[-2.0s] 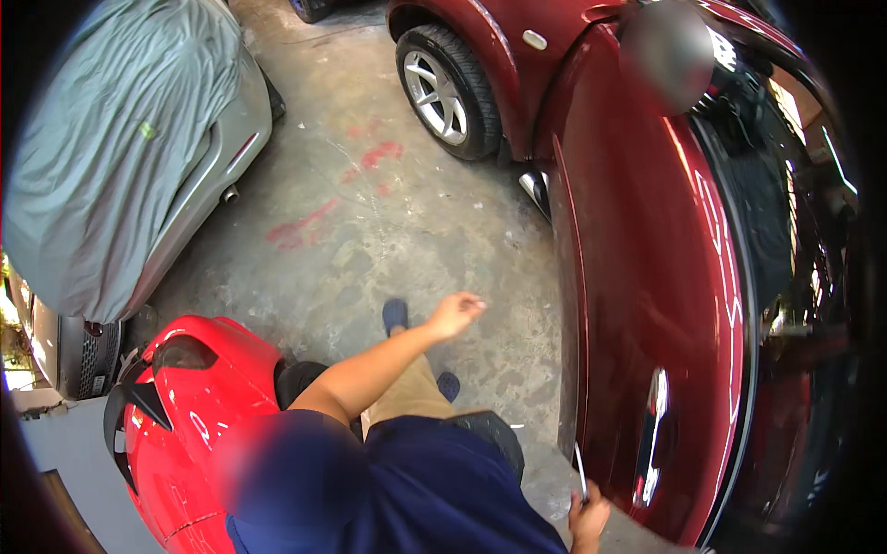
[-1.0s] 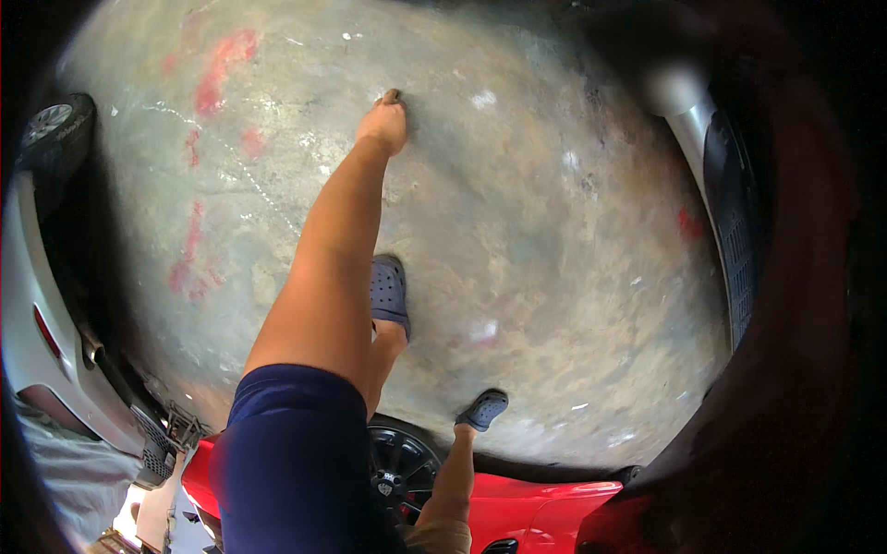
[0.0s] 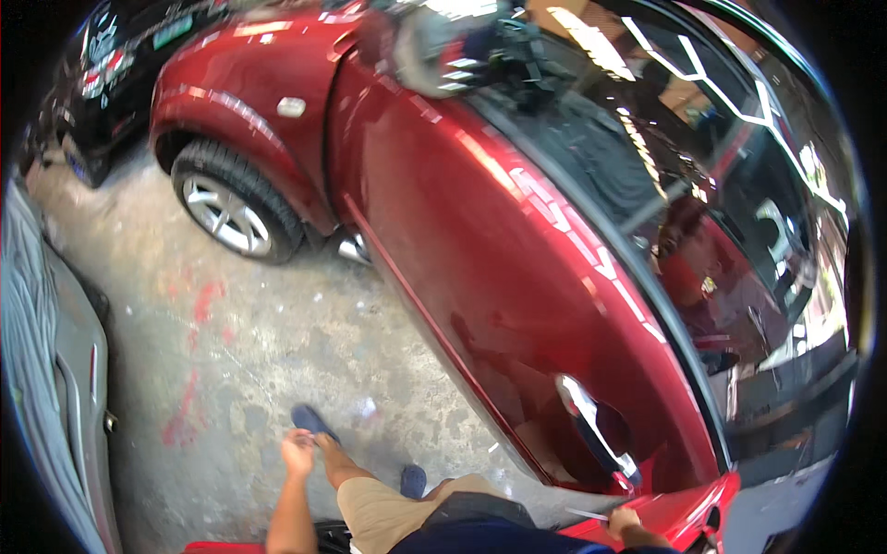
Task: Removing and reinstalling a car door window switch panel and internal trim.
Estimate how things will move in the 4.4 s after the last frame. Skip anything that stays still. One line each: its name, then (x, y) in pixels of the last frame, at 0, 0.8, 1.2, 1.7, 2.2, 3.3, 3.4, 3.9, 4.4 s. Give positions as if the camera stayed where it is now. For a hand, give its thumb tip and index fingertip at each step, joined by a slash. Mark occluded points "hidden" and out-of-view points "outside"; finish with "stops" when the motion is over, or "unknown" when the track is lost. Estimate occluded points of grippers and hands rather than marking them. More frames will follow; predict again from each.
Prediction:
maroon front car door: (554, 277) (554, 277) (554, 277) (554, 277) (554, 277) (334, 368) (328, 375) (418, 341) (604, 296)
screwdriver: (593, 515) (652, 437) (656, 413) (633, 324) (599, 166) (605, 189) (605, 189) hidden hidden
bunch of car keys: hidden (542, 152) (542, 152) (542, 152) (542, 152) hidden hidden hidden (667, 477)
small dark screw: (306, 440) (574, 443) (700, 405) hidden hidden hidden hidden hidden hidden
left hand: (310, 434)/(308, 432) (642, 523)/(649, 517) (698, 410)/(701, 394) (632, 364)/(629, 359) (591, 329)/(583, 326) outside outside outside (676, 413)/(677, 384)
right hand: (599, 524)/(608, 521) (621, 441)/(613, 441) (633, 437)/(630, 424) (603, 350)/(595, 331) (561, 190)/(571, 178) (540, 261)/(535, 257) (554, 293)/(547, 292) (618, 366)/(613, 364) (663, 469)/(662, 468)

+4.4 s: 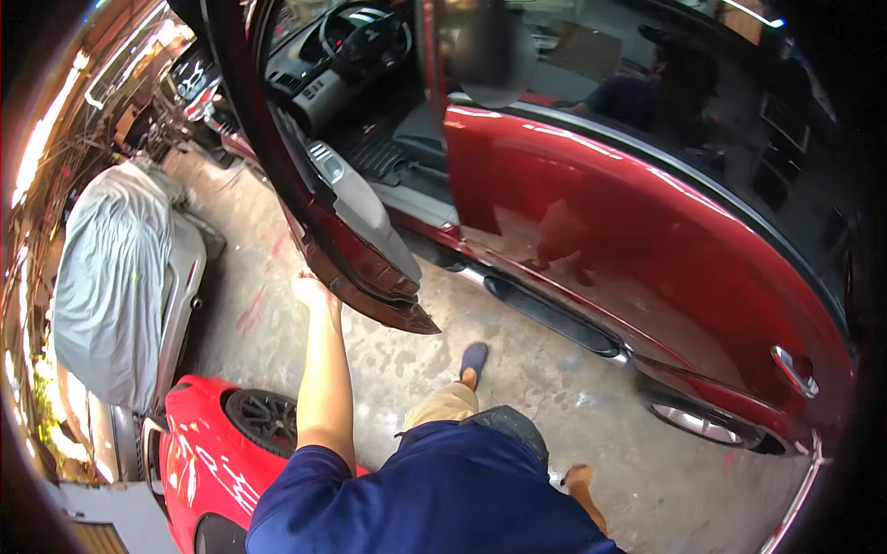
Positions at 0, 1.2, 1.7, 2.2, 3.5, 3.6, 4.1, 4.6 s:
maroon rear car door: (644, 235) (644, 235) hidden (640, 479) (407, 397) (408, 407) (412, 403) (404, 415)
maroon front car door: (326, 208) (303, 148) stops
bunch of car keys: (559, 481) (607, 516) (661, 502) (686, 475) (684, 219) (689, 220) (689, 224) (670, 233)
left hand: (299, 265)/(308, 249) (781, 415)/(782, 410) (797, 428)/(794, 424) outside outside outside outside outside
right hand: (569, 472)/(570, 470) (609, 507)/(609, 509) (660, 489)/(661, 489) (683, 470)/(681, 469) (675, 226)/(675, 214) (668, 234)/(671, 220) (669, 228)/(678, 220) (654, 224)/(649, 217)

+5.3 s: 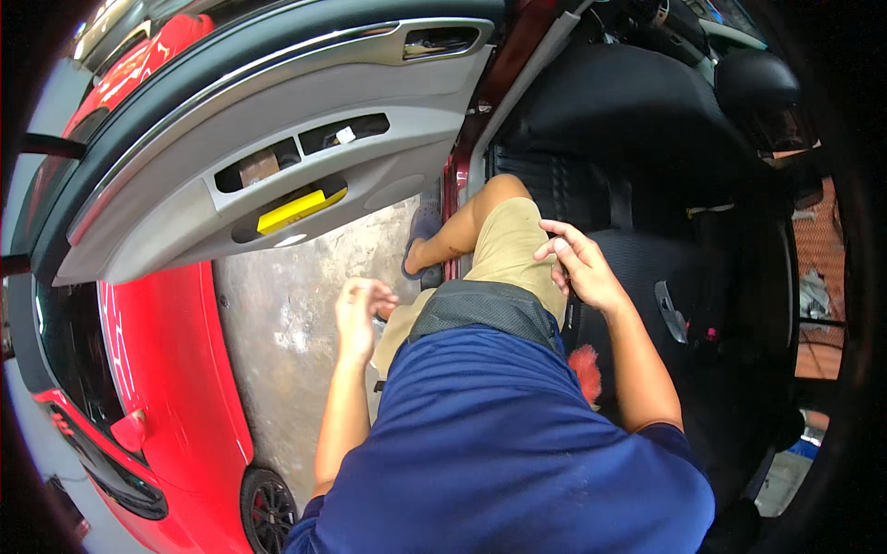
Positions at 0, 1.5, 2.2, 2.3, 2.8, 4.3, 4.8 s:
bunch of car keys: (563, 274) (451, 293) (415, 337) (422, 333) (445, 308) (418, 324) hidden
small dark screw: hidden (404, 257) (366, 343) (375, 341) hidden (375, 375) hidden
left hand: (362, 282)/(368, 293) (442, 281)/(429, 264) (400, 331)/(380, 339) (410, 335)/(392, 343) (425, 334)/(416, 342) (388, 352)/(381, 372) (433, 218)/(432, 230)
right hand: (554, 245)/(543, 223) (469, 288)/(441, 270) (425, 332)/(408, 318) (430, 333)/(417, 319) (436, 325)/(437, 316) (406, 290)/(402, 290) (587, 223)/(584, 222)

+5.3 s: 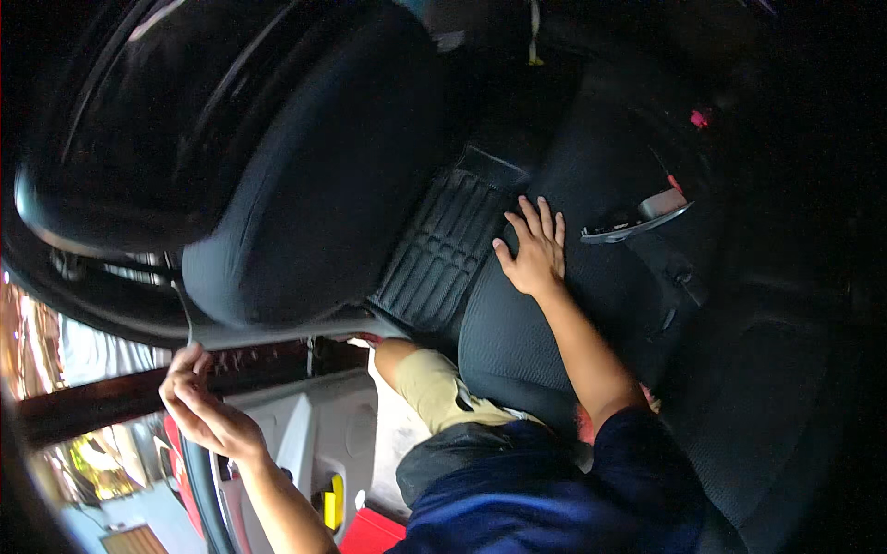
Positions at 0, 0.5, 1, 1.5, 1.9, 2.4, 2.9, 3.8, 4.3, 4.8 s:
silver window switch panel: hidden (468, 40) (488, 45) (572, 235) (392, 427) (332, 525) (322, 551) (292, 537) (279, 521) (285, 528)
small dark screw: hidden hidden hidden hidden hidden (350, 553) outside outside (279, 546) (278, 547)
left hand: (182, 384)/(193, 364) (201, 319)/(184, 302) (226, 280)/(220, 291) (358, 375)/(324, 369) (398, 461)/(380, 463) (365, 541)/(344, 549) outside/(323, 548) (302, 539)/(289, 549) (298, 526)/(277, 534) (292, 527)/(267, 531)
right hand: (502, 238)/(513, 207) (463, 35)/(477, 29) (502, 34)/(504, 34) (680, 190)/(667, 183) (409, 373)/(404, 366) (295, 480)/(286, 468) (288, 488)/(284, 482) (301, 507)/(289, 504) (296, 509)/(286, 506) (296, 510)/(294, 511)

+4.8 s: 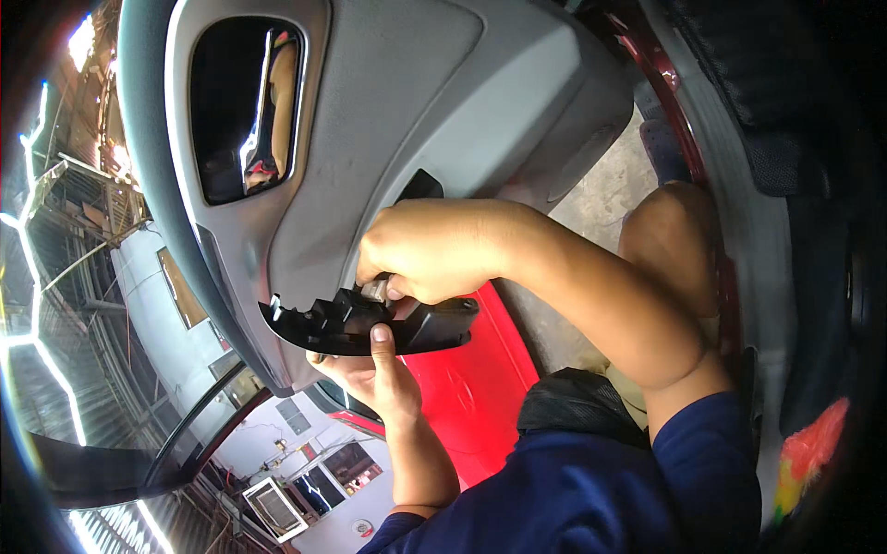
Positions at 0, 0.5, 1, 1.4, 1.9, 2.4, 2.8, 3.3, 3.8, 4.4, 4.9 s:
silver window switch panel: (363, 325) (351, 322) (358, 309) (352, 299) (351, 308) (411, 258) (389, 272) (395, 262) (395, 257) (379, 281) (387, 276)
small dark screw: (332, 358) (328, 365) (324, 359) (309, 339) (305, 332) hidden hidden hidden hidden hidden hidden
left hand: (379, 325)/(324, 317) (390, 326)/(325, 336) (397, 310)/(332, 334) (387, 304)/(315, 312) (385, 306)/(312, 312) (418, 281)/(371, 247) (446, 245)/(383, 226) (396, 299)/(362, 303) (396, 291)/(361, 296) stops
right hand: (405, 290)/(399, 290) (406, 293)/(408, 288) (417, 281)/(377, 280) (418, 281)/(384, 279) (411, 279)/(411, 272) (481, 194)/(437, 144) (459, 225)/(412, 155) (464, 210)/(426, 147) (453, 210)/(417, 163) (399, 288)/(374, 268) (341, 283)/(344, 257)

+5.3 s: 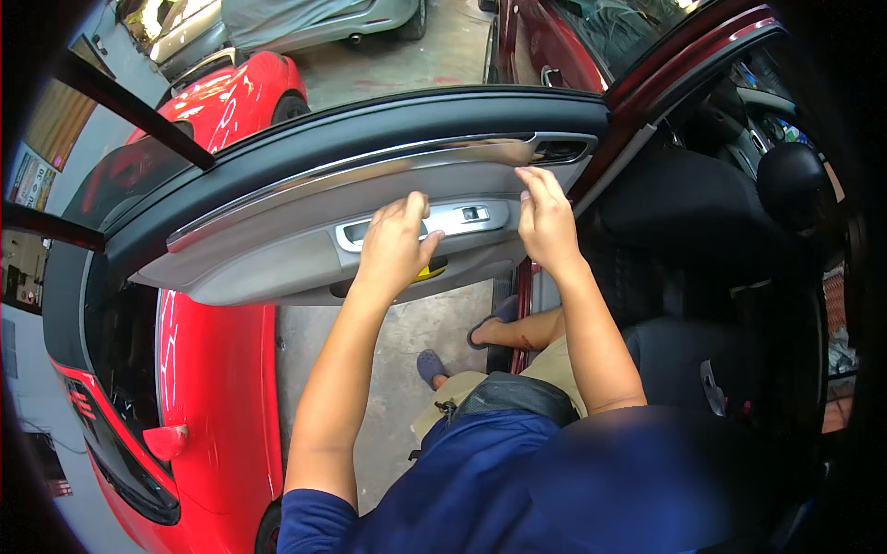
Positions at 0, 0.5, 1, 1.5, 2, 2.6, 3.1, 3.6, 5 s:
silver window switch panel: (437, 223) (443, 225) (452, 224) (409, 225) (441, 221) (430, 227) (430, 227) (431, 226) (446, 203)
left hand: (439, 233)/(422, 210) (448, 235)/(439, 212) (448, 233)/(441, 211) (452, 233)/(450, 214) (472, 234)/(463, 200) (404, 246)/(386, 229) (406, 242)/(394, 220) (406, 247)/(384, 231) (410, 362)/(419, 362)
right hand: (526, 192)/(520, 173) (538, 200)/(540, 176) (512, 212)/(509, 203) (497, 197)/(490, 188) (376, 242)/(370, 222) (464, 210)/(448, 188) (479, 227)/(464, 182) (490, 211)/(495, 223) (493, 227)/(501, 241)

